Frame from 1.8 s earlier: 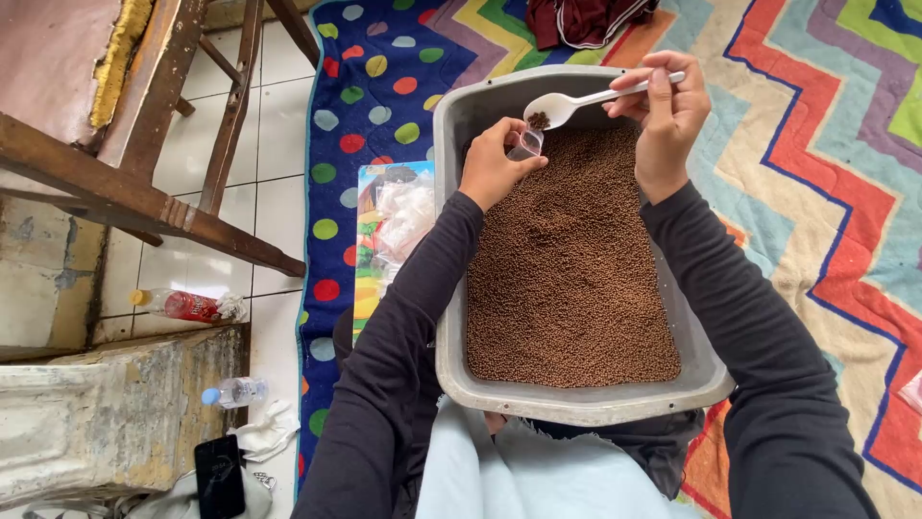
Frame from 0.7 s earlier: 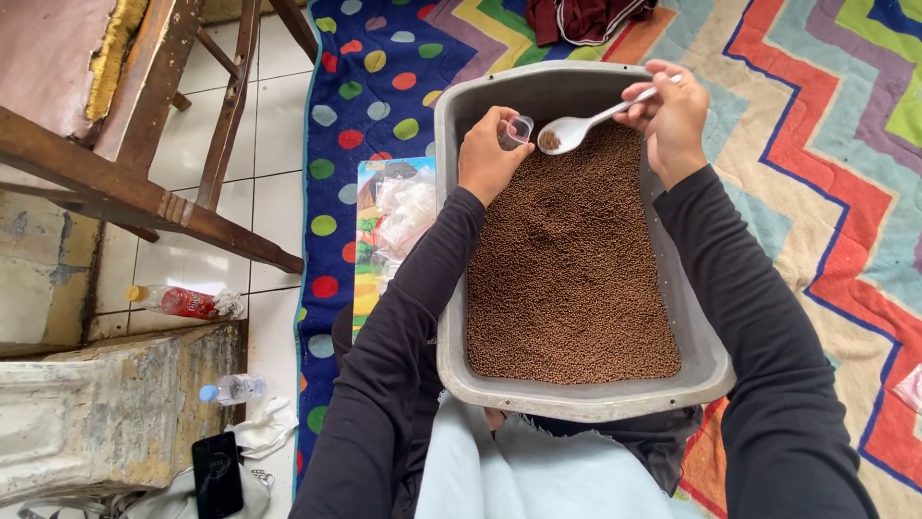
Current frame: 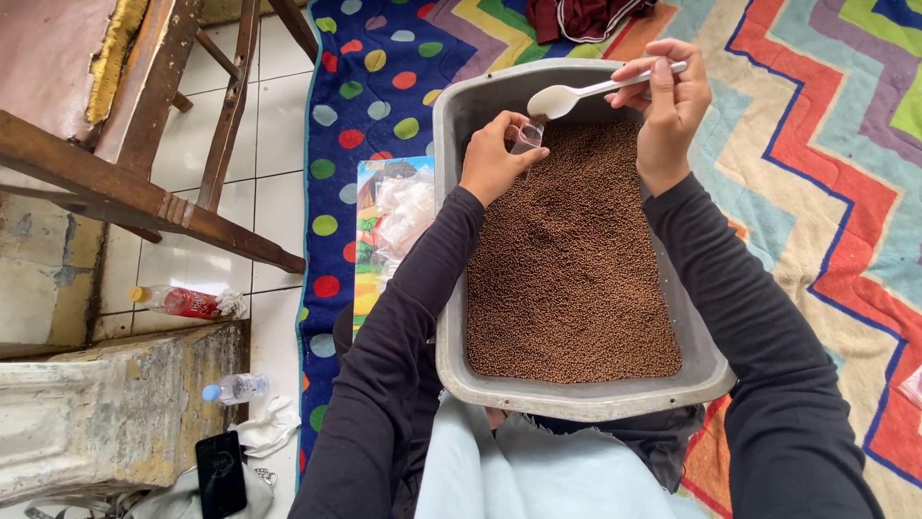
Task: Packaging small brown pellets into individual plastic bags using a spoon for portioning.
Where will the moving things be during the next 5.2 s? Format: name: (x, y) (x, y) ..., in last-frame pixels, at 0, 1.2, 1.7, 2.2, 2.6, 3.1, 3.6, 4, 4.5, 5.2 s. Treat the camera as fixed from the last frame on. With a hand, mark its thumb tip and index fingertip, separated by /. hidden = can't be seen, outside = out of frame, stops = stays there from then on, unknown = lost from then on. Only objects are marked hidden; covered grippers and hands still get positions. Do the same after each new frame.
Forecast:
white plastic spoon: (595, 89) (609, 92) (594, 91) (600, 120) (575, 172) (586, 111) (576, 95) (580, 145) (548, 205) (577, 131)
small clear zip bag: (529, 138) (523, 135) (528, 141) (520, 138) (515, 134) (512, 137) (519, 143) (512, 136) (510, 127) (511, 136)
left hand: (543, 155)/(526, 127) (533, 152)/(519, 122) (540, 158)/(522, 130) (527, 148)/(516, 130) (529, 150)/(511, 125) (523, 154)/(509, 126) (530, 162)/(514, 137) (523, 147)/(508, 130) (525, 141)/(506, 118) (522, 152)/(508, 125)
right hand: (661, 59)/(653, 46) (684, 62)/(681, 45) (665, 61)/(657, 49) (655, 77)/(644, 66) (602, 120)/(592, 119) (653, 72)/(645, 56) (643, 65)/(635, 52) (621, 98)/(606, 91) (559, 156)/(546, 159) (630, 79)/(616, 67)

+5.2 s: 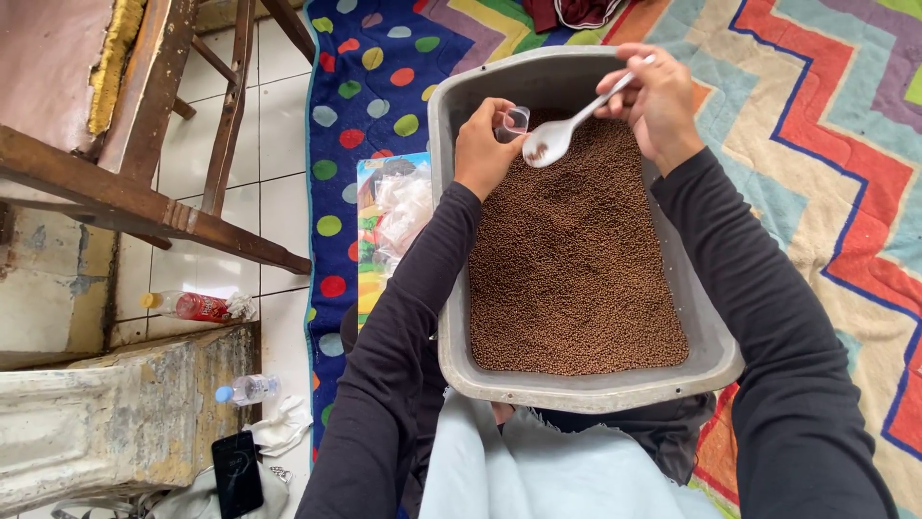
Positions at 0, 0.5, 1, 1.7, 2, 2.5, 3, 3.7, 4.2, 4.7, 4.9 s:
white plastic spoon: (582, 117) (576, 87) (574, 158) (607, 81) (593, 86) (604, 80) (586, 182) (606, 77) (601, 159) (582, 215) (582, 215)
small clear zip bag: (514, 124) (523, 131) (511, 118) (525, 132) (531, 136) (528, 131) (519, 117) (528, 126) (523, 120) (527, 118) (534, 119)
left hand: (526, 140)/(511, 112) (537, 147)/(522, 121) (524, 132)/(507, 109) (535, 148)/(522, 124) (543, 153)/(529, 127) (540, 138)/(527, 122) (529, 118)/(515, 103) (545, 140)/(526, 121) (540, 124)/(515, 115) (542, 115)/(514, 113) (558, 116)/(529, 114)
right hand: (638, 60)/(622, 47) (651, 48)/(641, 34) (602, 110)/(589, 106) (690, 49)/(684, 36) (672, 52)/(666, 37) (679, 48)/(670, 36) (602, 127)/(585, 132) (689, 37)/(680, 23) (627, 92)/(614, 87) (563, 131)/(559, 114) (543, 153)/(536, 135)

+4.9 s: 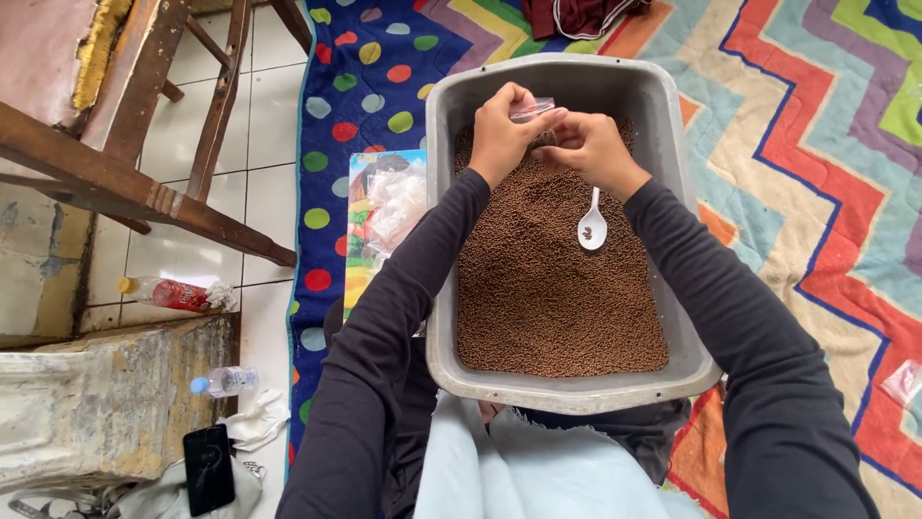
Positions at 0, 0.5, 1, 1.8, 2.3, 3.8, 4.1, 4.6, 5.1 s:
small clear zip bag: (536, 120) (550, 117) (549, 139) (552, 140) (552, 148) (543, 155) (544, 153) (546, 157) (541, 115)
left hand: (560, 117)/(531, 114) (546, 125)/(539, 107) (545, 113)/(544, 108) (548, 133)/(544, 124) (544, 133)/(541, 125) (550, 134)/(543, 128) (547, 132)/(542, 125) (549, 137)/(547, 139) (529, 110)/(522, 97)
right hand: (544, 153)/(538, 135) (536, 144)/(546, 130) (566, 113)/(561, 127) (551, 141)/(550, 130) (559, 130)/(557, 136) (559, 133)/(560, 130) (559, 131)/(563, 130) (552, 142)/(556, 141) (561, 120)/(564, 120)

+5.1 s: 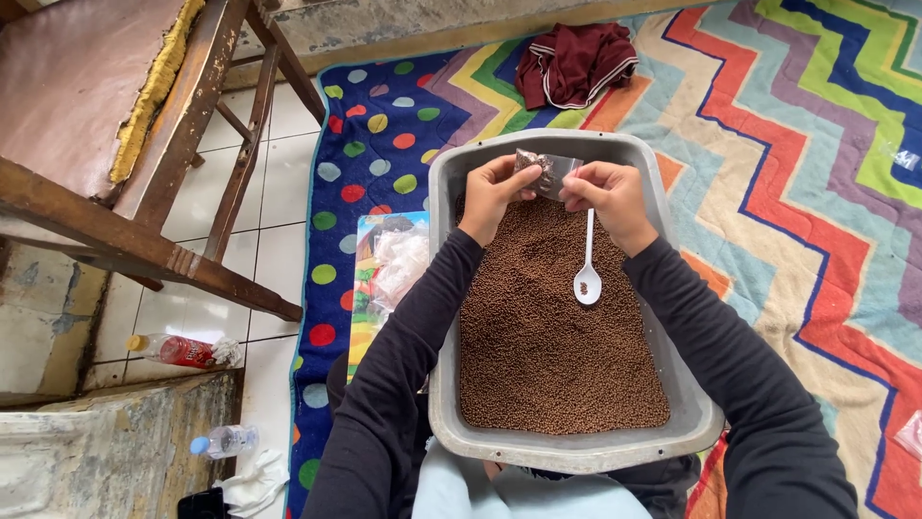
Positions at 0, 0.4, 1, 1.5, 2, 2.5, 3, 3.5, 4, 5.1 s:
small clear zip bag: (549, 174) (543, 195) (551, 196) (552, 191) (555, 185) (560, 180) (564, 188) (564, 190) (568, 202) (562, 193)
left hand: (538, 170)/(532, 158) (550, 190)/(543, 172) (550, 180)/(546, 166) (551, 186)/(548, 175) (554, 187)/(550, 181) (559, 191)/(555, 182) (570, 205)/(566, 191) (570, 217)/(566, 210) (577, 224)/(571, 225) (551, 180)/(546, 188)
right hand: (566, 180)/(569, 180) (551, 194)/(549, 184) (554, 185)/(556, 172) (558, 183)/(564, 168) (555, 196)/(568, 184) (562, 198)/(573, 175) (572, 180)/(577, 175) (575, 182)/(580, 176) (565, 187)/(571, 179) (565, 190)/(568, 193)

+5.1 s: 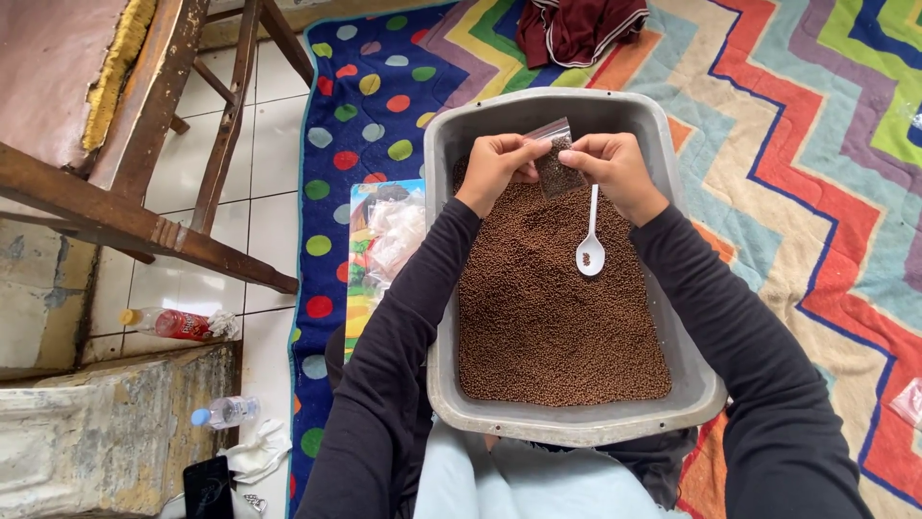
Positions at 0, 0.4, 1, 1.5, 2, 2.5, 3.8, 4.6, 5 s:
small clear zip bag: (556, 159) (549, 156) (548, 143) (700, 128) outside (854, 334) hidden hidden hidden
left hand: (544, 146)/(539, 154) (542, 141)/(538, 153) (544, 149)/(537, 138) (669, 132)/(681, 110) outside (830, 320)/(835, 313) (855, 171)/(911, 145) (371, 236)/(368, 217) (405, 247)/(394, 234)
right hand: (560, 155)/(563, 158) (562, 158)/(569, 165) (563, 152)/(563, 159) (718, 146)/(707, 154) outside (879, 349)/(878, 350) (855, 163)/(884, 152) (392, 205)/(393, 198) (428, 203)/(423, 206)

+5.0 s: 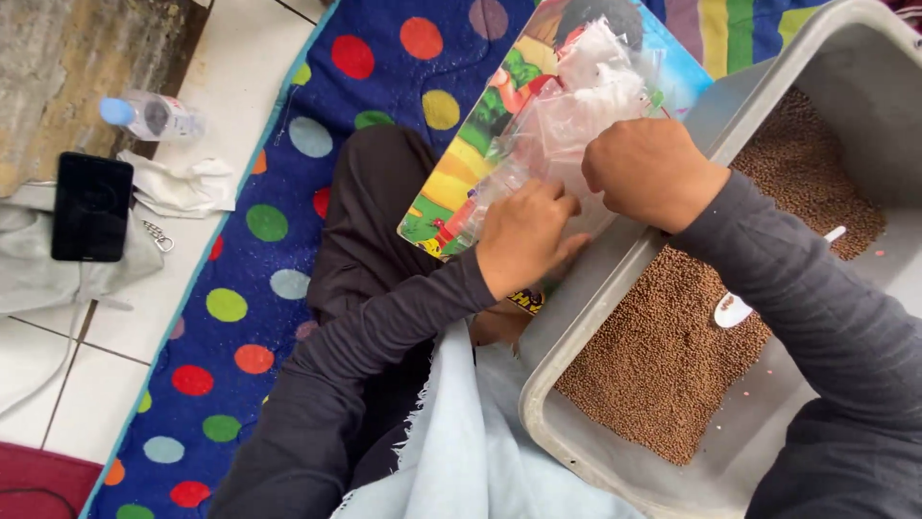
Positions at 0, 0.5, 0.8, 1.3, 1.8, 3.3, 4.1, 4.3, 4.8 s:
white plastic spoon: (749, 298) (749, 298) (749, 298) (749, 298) (749, 298) (818, 238) outside outside (848, 202)
small clear zip bag: hidden (602, 161) (776, 174) (918, 197) (898, 189) (785, 179) (808, 180) (813, 181) (810, 157)
left hand: (579, 238)/(571, 215) (578, 180)/(580, 171) (716, 164)/(722, 154) (879, 222)/outside (884, 223)/outside (776, 209)/(806, 150) (814, 210)/(814, 153) (822, 212)/(818, 153) (817, 184)/(818, 136)
right hand: (619, 184)/(607, 184) (643, 151)/(628, 136) (823, 172)/(829, 137) (918, 188)/outside outside (846, 168)/(833, 167) outside outside (912, 139)/(895, 139)

